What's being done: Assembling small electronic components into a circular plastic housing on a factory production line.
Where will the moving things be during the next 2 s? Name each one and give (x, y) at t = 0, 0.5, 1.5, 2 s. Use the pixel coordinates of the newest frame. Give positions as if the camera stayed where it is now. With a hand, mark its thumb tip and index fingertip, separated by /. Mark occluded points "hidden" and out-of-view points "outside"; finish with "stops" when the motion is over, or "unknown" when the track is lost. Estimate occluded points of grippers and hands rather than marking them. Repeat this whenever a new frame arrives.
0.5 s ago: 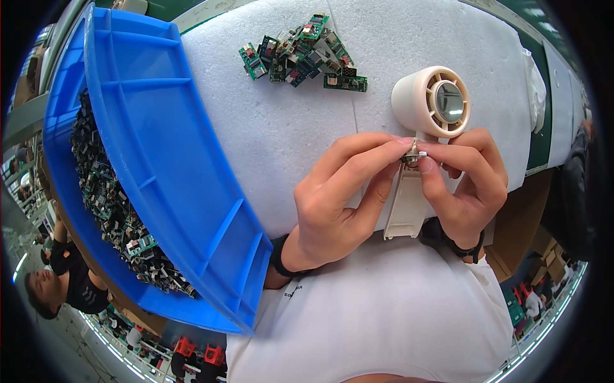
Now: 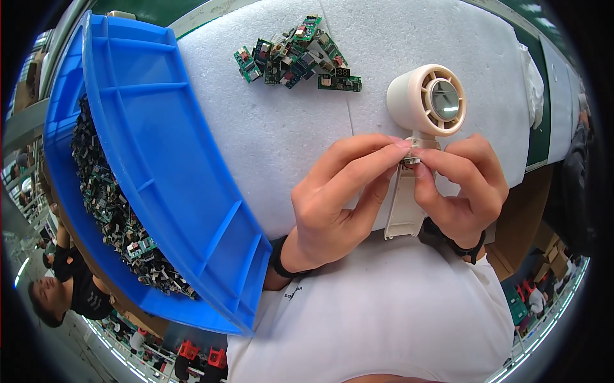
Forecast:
left hand: (382, 167)/(401, 146) (382, 170)/(405, 150) (387, 178)/(412, 160) (386, 185)/(403, 165)
right hand: (420, 166)/(420, 153) (423, 168)/(421, 154) (415, 175)/(418, 162) (406, 177)/(415, 166)

